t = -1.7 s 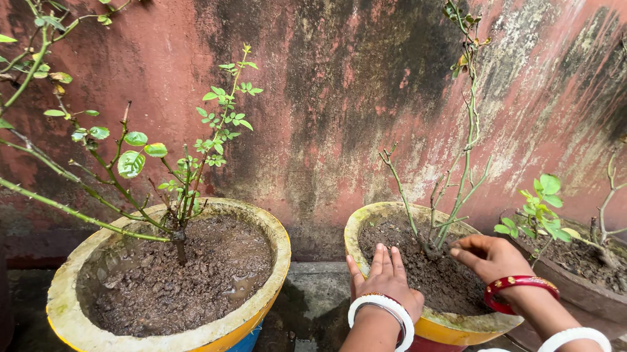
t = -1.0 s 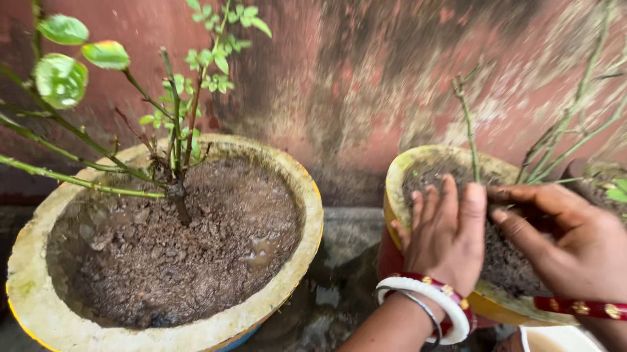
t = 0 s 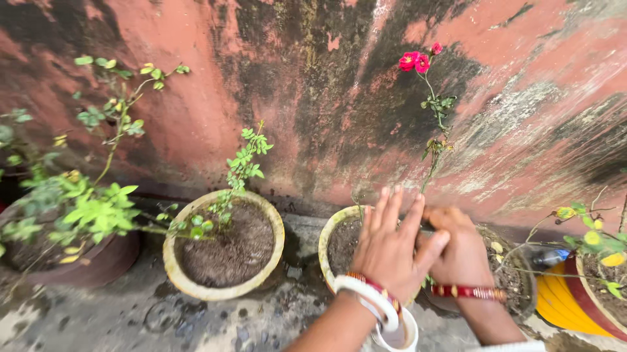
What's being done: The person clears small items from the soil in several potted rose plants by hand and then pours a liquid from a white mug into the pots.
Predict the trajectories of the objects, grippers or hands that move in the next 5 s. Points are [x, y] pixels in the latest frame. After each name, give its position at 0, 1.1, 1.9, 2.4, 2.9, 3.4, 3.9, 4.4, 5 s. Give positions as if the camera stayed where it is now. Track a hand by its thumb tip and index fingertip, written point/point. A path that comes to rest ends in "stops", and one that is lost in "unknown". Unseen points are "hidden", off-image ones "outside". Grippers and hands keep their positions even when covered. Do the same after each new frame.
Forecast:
left hand: [444, 238]/[416, 196] [429, 185]/[440, 135] [454, 254]/[459, 188] [432, 278]/[445, 203] [443, 270]/[449, 203] [439, 305]/[434, 267] [444, 315]/[418, 282] [422, 332]/[393, 310] [385, 344]/[371, 344]
right hand: [420, 235]/[423, 212] [442, 179]/[442, 156] [461, 216]/[453, 198] [468, 220]/[448, 212] [440, 237]/[431, 217] [437, 294]/[431, 285] [409, 319]/[402, 307] [402, 301]/[400, 296] [398, 336]/[386, 307]

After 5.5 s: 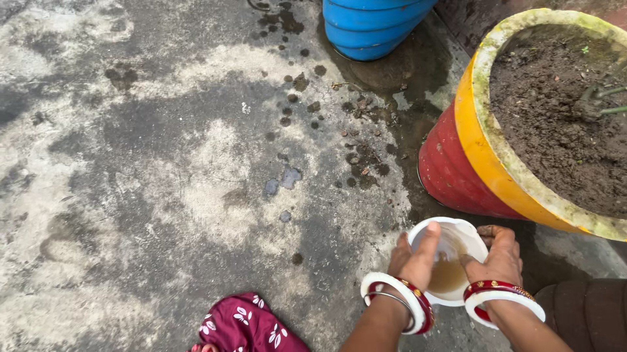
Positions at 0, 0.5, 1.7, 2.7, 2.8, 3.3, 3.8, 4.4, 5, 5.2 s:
white plastic mug: [447, 261] [433, 215] hidden hidden hidden hidden hidden hidden hidden hidden
left hand: [436, 223]/[400, 234] [441, 132]/[376, 154] unknown
right hand: [463, 258]/[487, 232] [438, 231]/[460, 206] unknown

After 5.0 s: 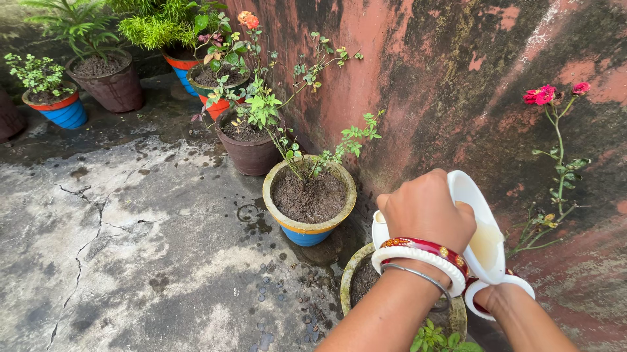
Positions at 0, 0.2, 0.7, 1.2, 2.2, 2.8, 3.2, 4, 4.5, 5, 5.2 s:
white plastic mug: [477, 230] [479, 229] [482, 224] [475, 225] [538, 263] [573, 254] [571, 259] [538, 249] [522, 256] [507, 239] [501, 236]
left hand: [453, 207]/[446, 200] [454, 206]/[448, 200] [456, 201]/[452, 196] [453, 204]/[442, 191] [445, 229]/[456, 245] [477, 236]/[474, 244] [476, 256]/[476, 259] [541, 232]/[505, 210] [523, 243]/[499, 226] [500, 224]/[481, 213] [501, 223]/[480, 209]
right hand: [492, 258]/[475, 256] [468, 238]/[453, 237] [460, 222]/[445, 220] [494, 237]/[479, 237] [591, 243]/[571, 195] outside/[617, 186] outside/[614, 193] [582, 243]/[572, 228] [526, 254]/[501, 259] [495, 231]/[463, 228] [486, 226]/[455, 226]

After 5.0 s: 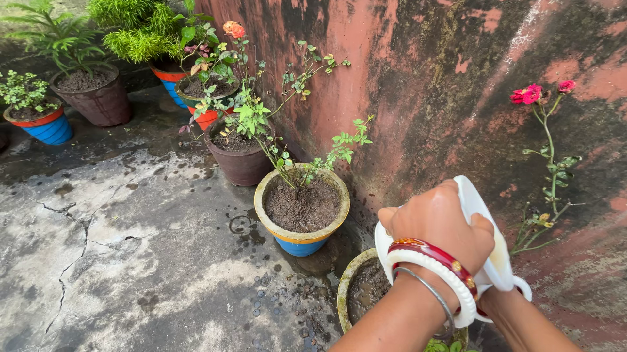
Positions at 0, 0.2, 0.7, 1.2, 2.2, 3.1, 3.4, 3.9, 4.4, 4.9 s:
white plastic mug: [482, 238] [475, 235] [456, 218] [467, 230] [583, 306] outside outside outside outside outside
left hand: [474, 223]/[456, 213] [475, 223]/[455, 209] [446, 207]/[412, 180] [456, 220]/[419, 192] [586, 301]/[547, 256] outside/[605, 346] outside outside outside outside
right hand: [477, 229]/[446, 228] [467, 225]/[438, 227] [458, 256]/[461, 237] [491, 233]/[482, 239] outside/[597, 297] outside outside outside outside outside

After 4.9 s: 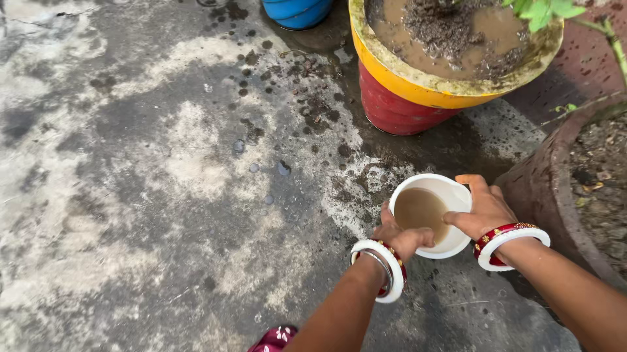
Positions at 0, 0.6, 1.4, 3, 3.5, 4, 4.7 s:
white plastic mug: [430, 215] [425, 215] [404, 204] stops
left hand: [430, 246]/[379, 205] [430, 249]/[381, 207] [571, 233]/[524, 170] outside/[579, 143] outside/[589, 130] outside/[580, 136] outside/[582, 137]
right hand: [446, 220]/[465, 179] [436, 204]/[437, 175] [614, 290]/[620, 265] unknown

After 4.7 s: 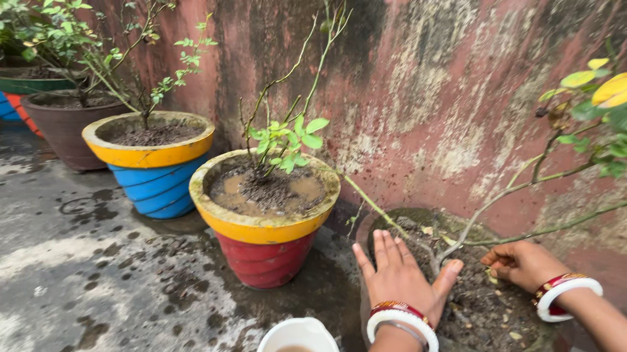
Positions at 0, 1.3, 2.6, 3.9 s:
small bunch of yellowed fallen leaves: [492, 271] [470, 232] [474, 256] [490, 272]
left hand: [460, 263]/[391, 235] [397, 262]/[386, 244] [403, 269]/[384, 244] [411, 275]/[388, 244]
right hand: [491, 271]/[484, 263] [465, 244]/[457, 236] [460, 251]/[457, 238] [478, 271]/[476, 268]

